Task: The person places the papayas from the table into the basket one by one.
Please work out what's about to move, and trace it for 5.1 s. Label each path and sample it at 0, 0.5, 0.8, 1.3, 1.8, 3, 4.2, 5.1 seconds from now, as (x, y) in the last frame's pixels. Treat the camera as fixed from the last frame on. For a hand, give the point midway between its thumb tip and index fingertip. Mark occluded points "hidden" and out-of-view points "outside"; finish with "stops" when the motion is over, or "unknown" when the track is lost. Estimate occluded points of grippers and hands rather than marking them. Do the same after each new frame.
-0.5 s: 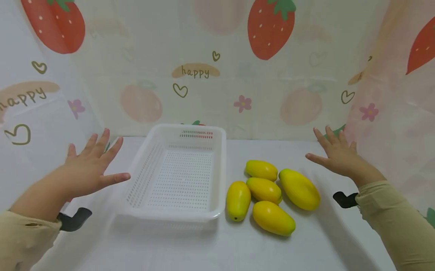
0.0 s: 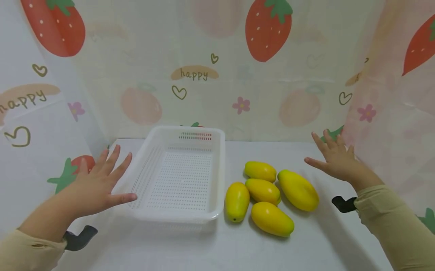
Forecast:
left hand: (137, 172) (145, 183) (147, 186) (147, 188) unknown

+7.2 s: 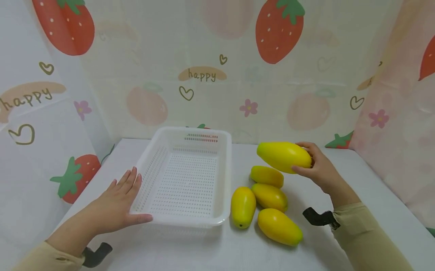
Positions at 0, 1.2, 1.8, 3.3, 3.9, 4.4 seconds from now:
large yellow papaya: (285, 157) (229, 144) (198, 145) (165, 177) (160, 188) (164, 196)
right hand: (285, 154) (233, 142) (206, 142) (173, 170) (166, 179) (168, 184)

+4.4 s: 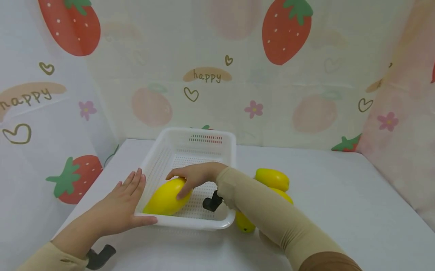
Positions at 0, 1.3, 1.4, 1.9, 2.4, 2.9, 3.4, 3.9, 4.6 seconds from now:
right hand: (172, 186) (177, 172) (179, 169) (186, 159) (210, 148) (244, 149) (271, 160) (281, 174) (280, 189)

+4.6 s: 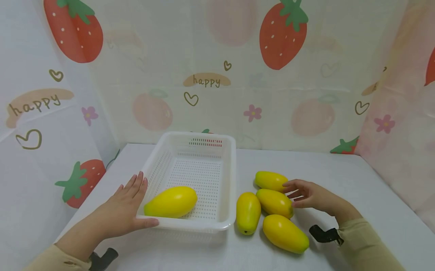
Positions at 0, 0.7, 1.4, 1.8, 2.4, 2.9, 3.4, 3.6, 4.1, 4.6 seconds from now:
small yellow papaya: (275, 203) (274, 202) (272, 201) (271, 200) (269, 200) (274, 198) (276, 191) (275, 188) (268, 174) (244, 159)
right hand: (278, 191) (277, 195) (274, 197) (270, 197) (267, 195) (273, 194) (275, 187) (274, 183) (267, 170) (245, 158)

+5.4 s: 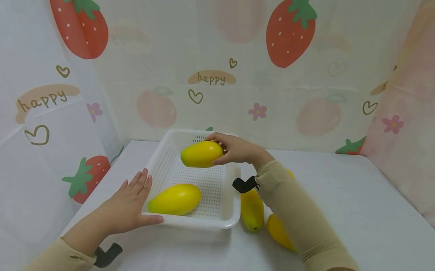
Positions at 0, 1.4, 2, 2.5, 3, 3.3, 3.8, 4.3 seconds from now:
small yellow papaya: (202, 154) (179, 175) (182, 179) (177, 182) stops
right hand: (206, 152) (183, 170) (184, 173) (184, 170) (184, 170) (181, 166) (193, 155) (214, 154)

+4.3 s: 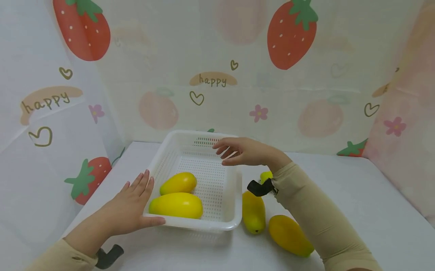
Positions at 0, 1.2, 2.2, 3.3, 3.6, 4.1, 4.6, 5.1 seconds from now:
medium yellow papaya: (290, 235) (290, 235) (291, 235) (287, 226) (288, 226) (290, 221) (290, 198) (278, 181)
right hand: (215, 156) (279, 186) (280, 220) (286, 214) (288, 213) (291, 208) (291, 189) (280, 173)

